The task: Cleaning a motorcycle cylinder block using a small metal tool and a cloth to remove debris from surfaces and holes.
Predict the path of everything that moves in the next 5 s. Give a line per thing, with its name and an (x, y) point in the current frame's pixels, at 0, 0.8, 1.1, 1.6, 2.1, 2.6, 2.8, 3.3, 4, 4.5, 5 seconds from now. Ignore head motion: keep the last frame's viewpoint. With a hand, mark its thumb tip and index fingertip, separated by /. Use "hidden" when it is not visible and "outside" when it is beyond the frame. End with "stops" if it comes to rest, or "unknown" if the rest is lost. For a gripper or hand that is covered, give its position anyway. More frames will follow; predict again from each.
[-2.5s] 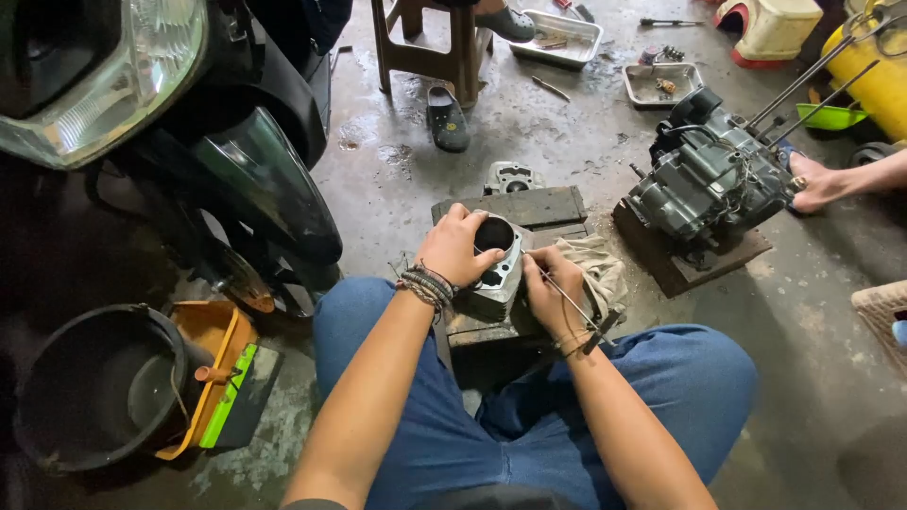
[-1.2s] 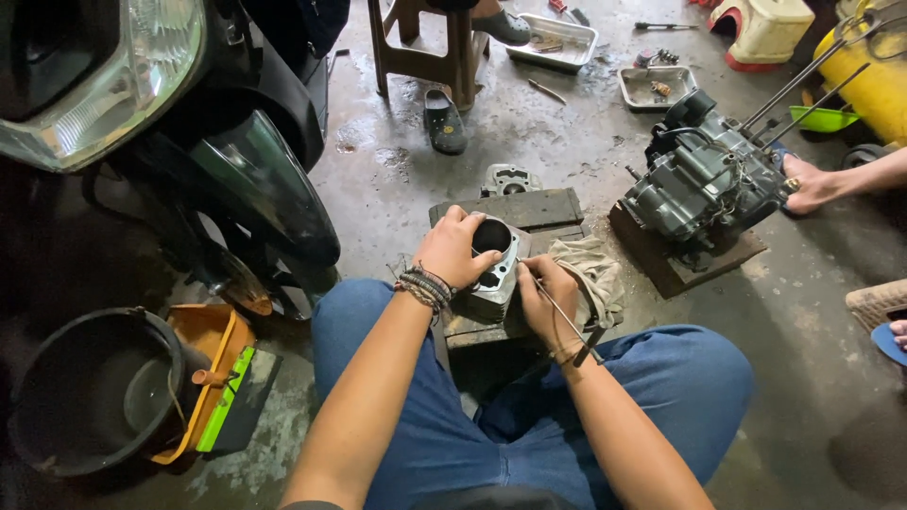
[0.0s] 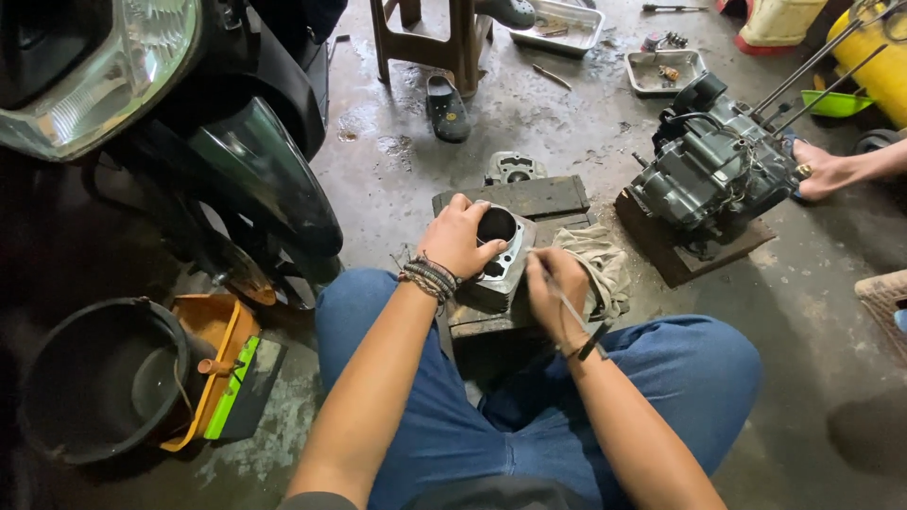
metal T-handle wrench: (570, 307) (567, 311) (569, 315) (575, 309) (592, 293) (590, 281) (593, 282) (590, 278) (590, 286) (588, 286) (588, 296)
right hand: (531, 256)/(528, 260) (520, 270)/(519, 269) (520, 272)/(519, 270) (525, 268)/(523, 267) (534, 266)/(530, 266) (532, 267)/(530, 268) (533, 266)/(532, 267) (522, 278)/(521, 278) (522, 276)/(520, 277) (520, 282)/(517, 284) (522, 278)/(519, 277)

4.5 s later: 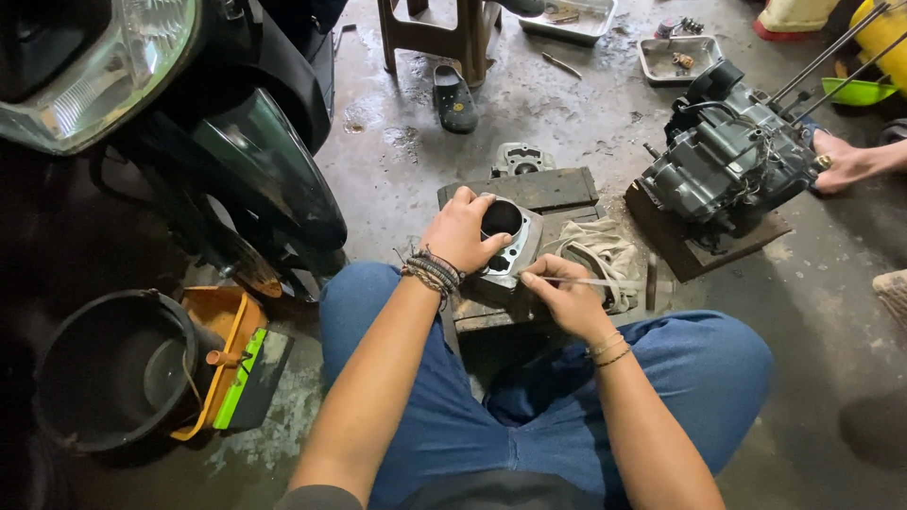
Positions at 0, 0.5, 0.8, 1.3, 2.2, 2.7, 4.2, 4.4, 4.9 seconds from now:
right hand: (525, 278)/(523, 280) (527, 273)/(525, 273) (526, 274)/(525, 276) (540, 262)/(535, 261) (532, 268)/(530, 269) stops

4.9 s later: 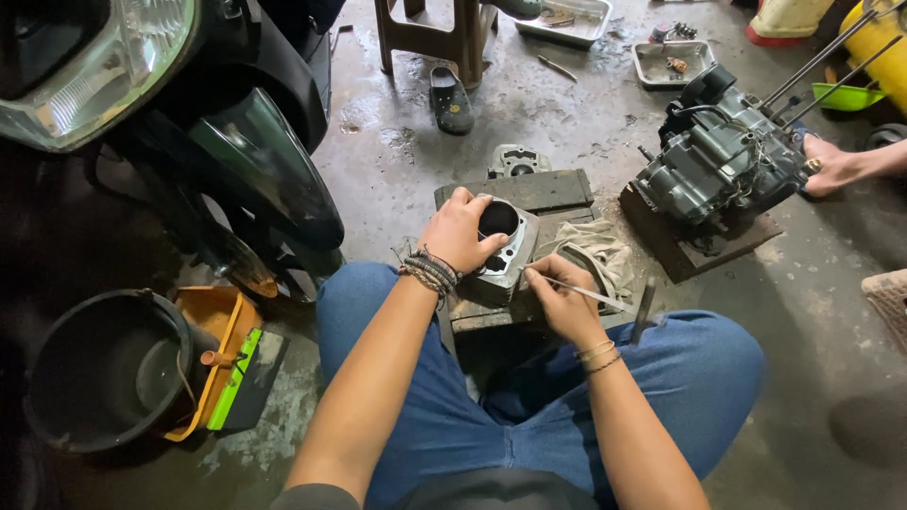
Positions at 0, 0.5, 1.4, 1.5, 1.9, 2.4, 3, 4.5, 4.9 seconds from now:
metal T-handle wrench: (592, 295) (591, 292) (592, 285) (598, 281) (596, 281) (597, 267) (593, 272) (598, 261) (596, 265)

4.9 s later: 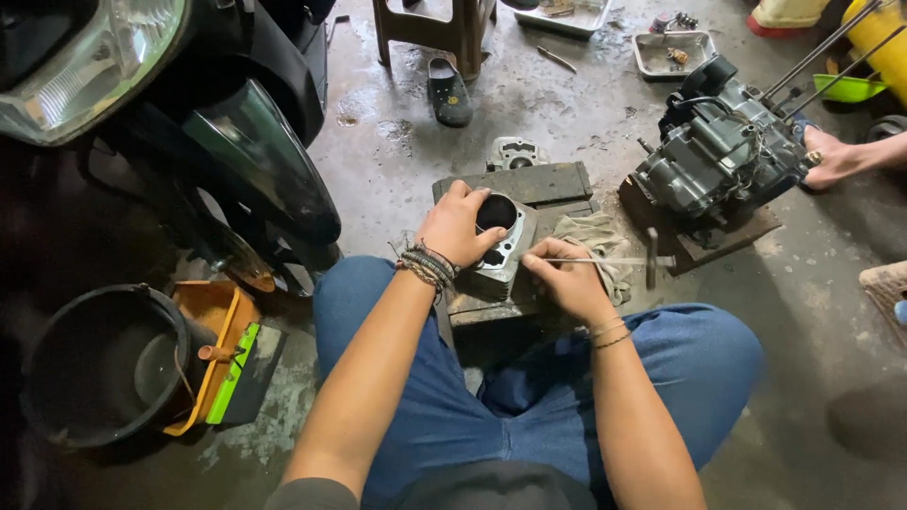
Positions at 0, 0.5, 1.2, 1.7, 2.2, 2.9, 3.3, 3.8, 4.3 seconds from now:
metal T-handle wrench: (597, 261) (603, 262) (618, 250) (614, 247) (606, 240) (606, 216) (659, 234) (582, 232) (624, 191)
dirty beige cloth: (594, 249) (592, 253) (595, 247) (586, 250) (572, 267) (568, 275) (567, 270) (569, 269) (567, 263)
left hand: (499, 236)/(485, 194) (498, 238)/(484, 194) (498, 236)/(485, 192) (499, 238)/(487, 193) (501, 238)/(488, 194) (499, 238)/(486, 194) (499, 233)/(486, 188) (510, 226)/(499, 173) (551, 244)/(539, 200)
right hand: (527, 259)/(525, 263) (525, 260)/(524, 258) (530, 255)/(529, 254) (534, 243)/(531, 246) (534, 235)/(533, 236) (536, 234)/(536, 237) (580, 227)/(566, 226) (561, 254)/(573, 256) (586, 231)/(586, 242)

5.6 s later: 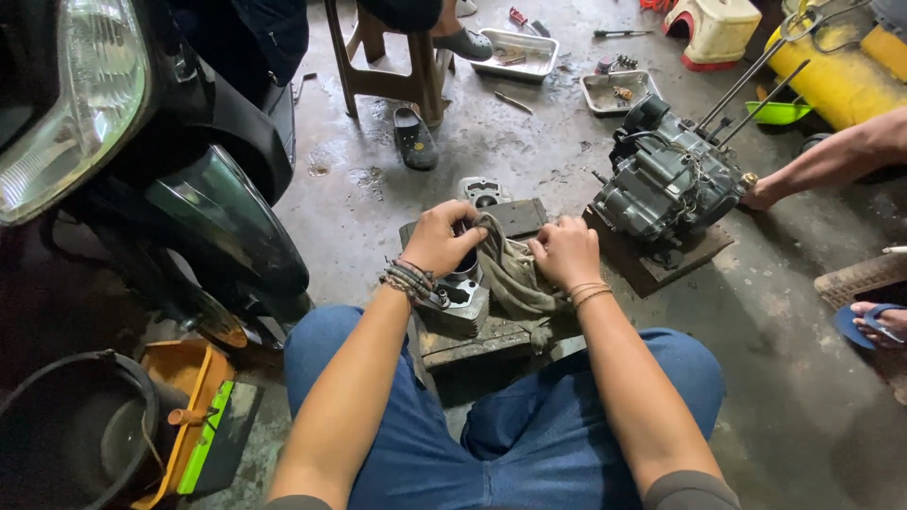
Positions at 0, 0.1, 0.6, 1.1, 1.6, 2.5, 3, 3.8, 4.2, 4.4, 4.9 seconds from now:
dirty beige cloth: (513, 272) (515, 272) (540, 268) (521, 274) (521, 270) (519, 261) (518, 264) (524, 269) (519, 270) (519, 273) (527, 281)
left hand: (480, 235)/(477, 228) (486, 239)/(486, 232) (474, 252)/(459, 209) (484, 252)/(483, 223) (489, 241)/(502, 228) (493, 241)/(493, 231) (502, 246)/(502, 235) (505, 251)/(506, 241) (498, 246)/(514, 238) (528, 266)/(528, 247) (511, 263)/(512, 256)
right hand: (534, 246)/(543, 242) (521, 232)/(523, 231) (549, 238)/(548, 225) (513, 250)/(514, 237) (534, 254)/(538, 250) (537, 261)/(532, 255) (525, 263)/(528, 257) (540, 263)/(538, 265) (545, 261)/(541, 262) (545, 258)/(543, 259) (555, 251)/(554, 257)

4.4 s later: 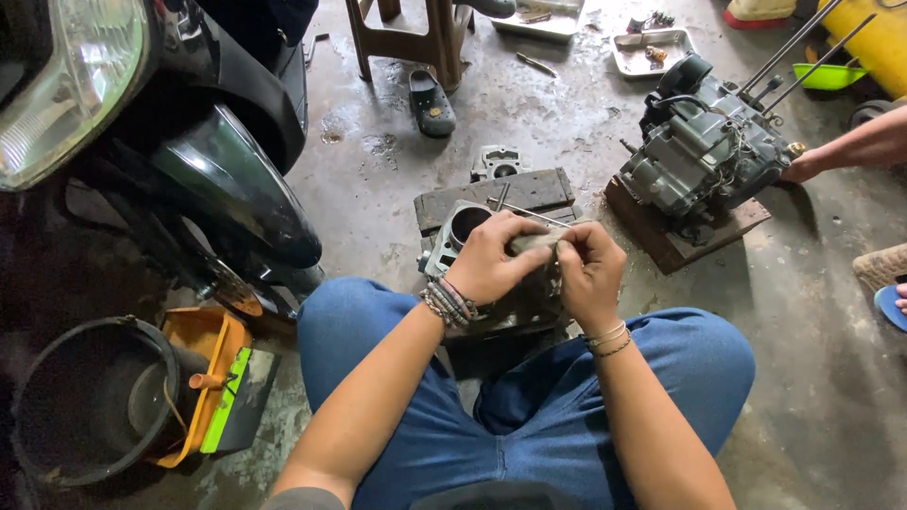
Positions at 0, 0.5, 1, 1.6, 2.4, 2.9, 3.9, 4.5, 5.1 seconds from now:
dirty beige cloth: (534, 259) (543, 268) (537, 269) (560, 266) (547, 265) (552, 262) (567, 275) stops
left hand: (544, 253)/(545, 232) (527, 248)/(528, 240) (524, 243)/(529, 237) (522, 244)/(527, 236) (522, 241)/(526, 235) (523, 244)/(522, 237) (484, 225)/(475, 202) (485, 223)/(482, 207) (485, 223)/(481, 206)
right hand: (564, 244)/(561, 245) (574, 237)/(573, 243) (574, 234)/(566, 233) (609, 215)/(602, 233) (554, 258)/(576, 192) (586, 230)/(577, 244) (509, 270)/(515, 236) (508, 257)/(518, 254) (514, 230)/(523, 227)

